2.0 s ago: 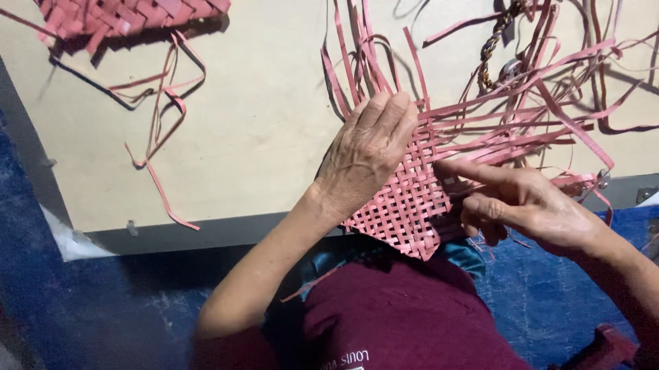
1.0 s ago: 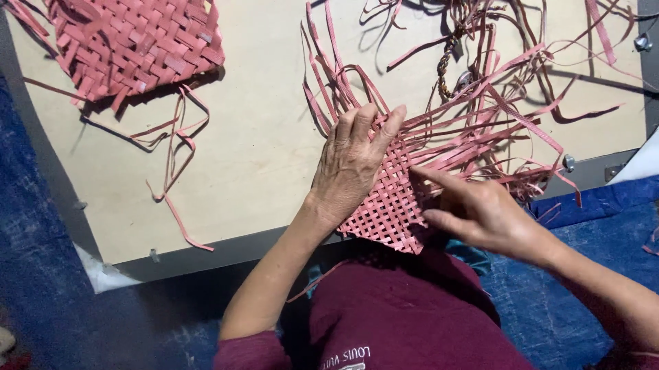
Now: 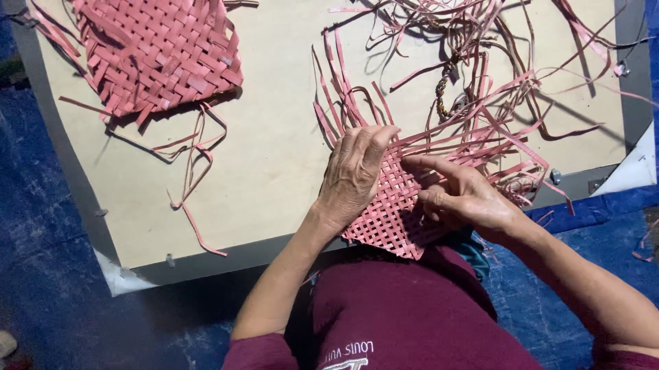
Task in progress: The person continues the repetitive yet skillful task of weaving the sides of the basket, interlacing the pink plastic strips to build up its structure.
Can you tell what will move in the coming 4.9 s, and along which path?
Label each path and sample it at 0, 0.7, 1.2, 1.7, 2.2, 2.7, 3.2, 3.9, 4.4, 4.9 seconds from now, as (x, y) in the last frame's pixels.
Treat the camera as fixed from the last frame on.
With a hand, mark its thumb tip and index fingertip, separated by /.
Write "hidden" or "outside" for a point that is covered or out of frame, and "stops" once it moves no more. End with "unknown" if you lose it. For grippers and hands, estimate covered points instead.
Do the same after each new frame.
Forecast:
half-woven pink basket panel with long loose strip ends: (387, 203) (382, 204) stops
left hand: (371, 158)/(395, 126) (373, 160)/(394, 125) (342, 161)/(351, 124) (369, 177)/(354, 153) (371, 176)/(357, 154) (325, 174)/(308, 145) (342, 160)/(334, 160) (340, 158)/(345, 151) (349, 171)/(347, 155) (348, 162)/(328, 135)
right hand: (419, 194)/(406, 161) (416, 200)/(401, 162) (390, 149)/(380, 142) (392, 145)/(373, 135) (392, 150)/(369, 144) (386, 148)/(369, 145) (384, 149)/(364, 145) (365, 149)/(367, 145) (371, 156)/(364, 147) (376, 155)/(366, 149)

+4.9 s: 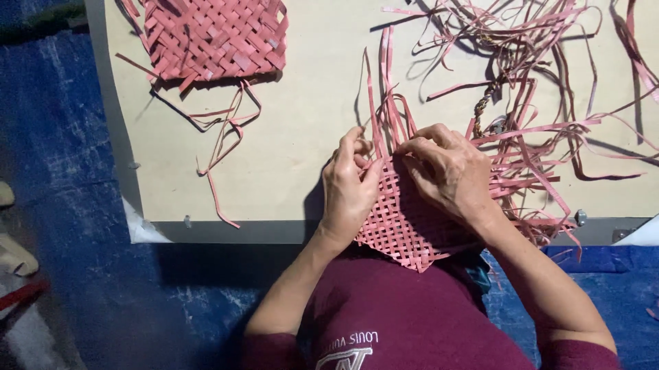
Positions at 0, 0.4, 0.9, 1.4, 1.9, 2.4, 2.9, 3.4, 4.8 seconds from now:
left hand: (379, 163)/(364, 131) (382, 161)/(375, 152) (378, 162)/(373, 153) (369, 156)/(368, 155) (375, 164)/(374, 167) (376, 158)/(390, 152) (389, 154)/(391, 152) (391, 150)/(388, 145) (382, 152)/(383, 135)
right hand: (409, 160)/(401, 153) (408, 164)/(397, 148) (404, 173)/(386, 131) (410, 173)/(384, 149) (413, 163)/(395, 151) (424, 152)/(399, 142) (397, 165)/(396, 134) (409, 158)/(399, 131) (395, 114)/(402, 101)

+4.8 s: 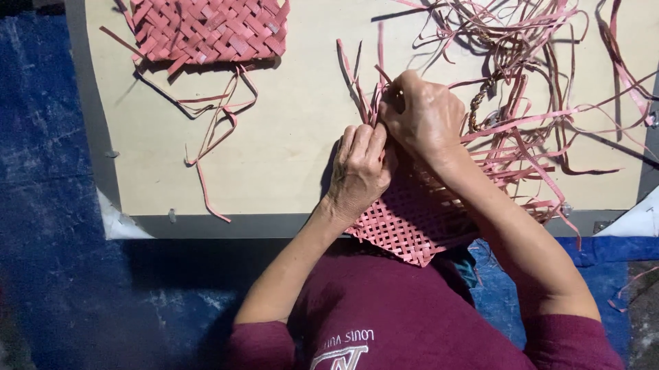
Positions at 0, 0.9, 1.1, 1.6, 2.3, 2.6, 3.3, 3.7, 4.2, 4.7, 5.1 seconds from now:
left hand: (381, 147)/(383, 130) (392, 145)/(395, 127) (394, 144)/(390, 138) (394, 144)/(387, 137) (406, 179)/(396, 148) (411, 176)/(399, 147) (403, 174)/(400, 152) (385, 156)/(397, 136) (389, 158)/(394, 139) (404, 145)/(391, 148) (397, 156)/(412, 129)
right hand: (391, 111)/(398, 98) (412, 133)/(413, 126) (418, 152)/(422, 144) (417, 155)/(416, 138) (419, 157)/(410, 142) (416, 154)/(414, 148) (419, 154)/(418, 155) (417, 151)/(420, 153) (417, 153)/(421, 155) (421, 153)/(417, 154) (431, 157)/(418, 145)

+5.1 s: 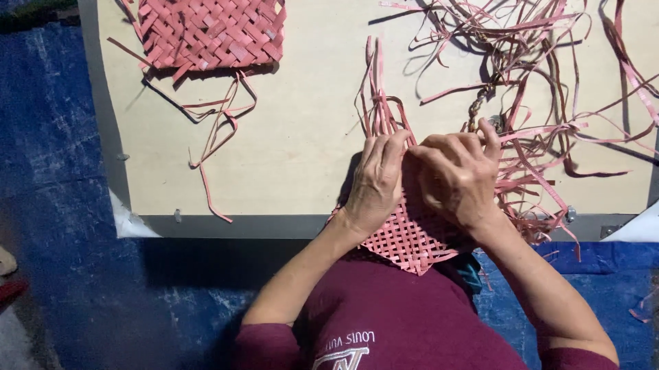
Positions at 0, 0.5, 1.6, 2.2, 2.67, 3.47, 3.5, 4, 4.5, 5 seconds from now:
left hand: (396, 161)/(410, 134) (415, 155)/(406, 157) (408, 148)/(403, 146) (403, 150)/(406, 130) (408, 156)/(408, 138) (413, 163)/(411, 149) (413, 164)/(411, 149) (403, 151)/(414, 124) (382, 69)/(374, 79) (428, 109)/(429, 74)
right hand: (429, 161)/(415, 150) (448, 142)/(442, 129) (415, 146)/(419, 143) (410, 176)/(420, 170) (428, 158)/(425, 132) (421, 158)/(419, 149) (421, 158)/(420, 149) (437, 163)/(424, 149) stops

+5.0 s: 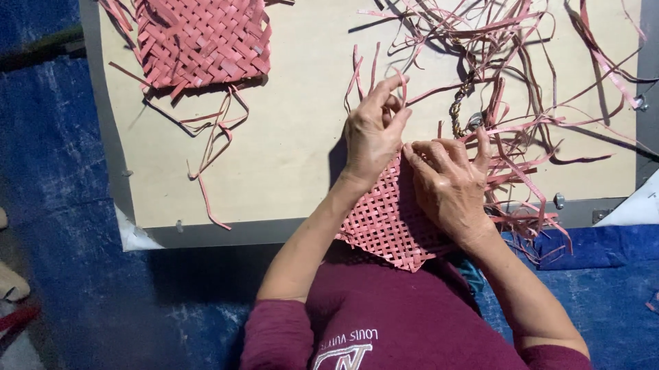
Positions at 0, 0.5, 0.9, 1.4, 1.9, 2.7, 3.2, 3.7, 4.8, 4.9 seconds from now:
left hand: (407, 113)/(404, 79) (384, 84)/(387, 76) (331, 98)/(328, 100) (377, 187)/(366, 163) (376, 186)/(373, 157) (398, 166)/(394, 143) (402, 135)/(394, 135) (356, 80)/(350, 53) (368, 132)/(374, 106) (369, 133)/(374, 93)
right hand: (417, 160)/(405, 150) (416, 157)/(404, 146) (401, 166)/(407, 148) (403, 171)/(402, 150) (407, 168)/(390, 152) (443, 151)/(425, 135) (429, 160)/(410, 143) (423, 159)/(408, 142) stops

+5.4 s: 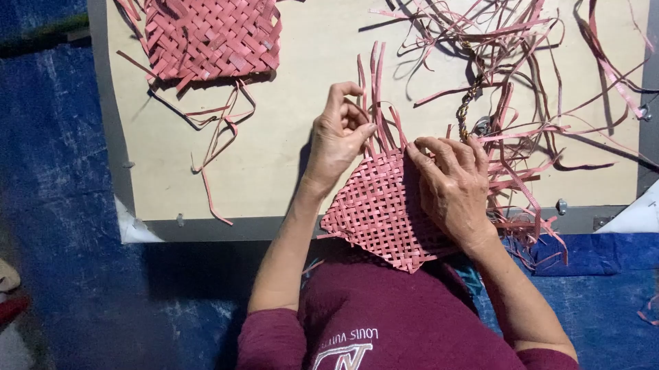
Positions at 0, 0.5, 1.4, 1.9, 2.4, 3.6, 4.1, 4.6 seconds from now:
left hand: (372, 125)/(362, 92) (368, 123)/(373, 121) (400, 103)/(408, 100) (410, 97)/(383, 42) (399, 93)/(381, 37) (405, 80)/(420, 54) (394, 79)/(378, 36) (380, 146)/(365, 113)
right hand: (426, 170)/(407, 146) (426, 168)/(409, 147) (425, 168)/(409, 147) (425, 162)/(411, 145) (424, 165)/(409, 147) (422, 166)/(410, 146) (413, 161)/(394, 139) (420, 167)/(395, 142)

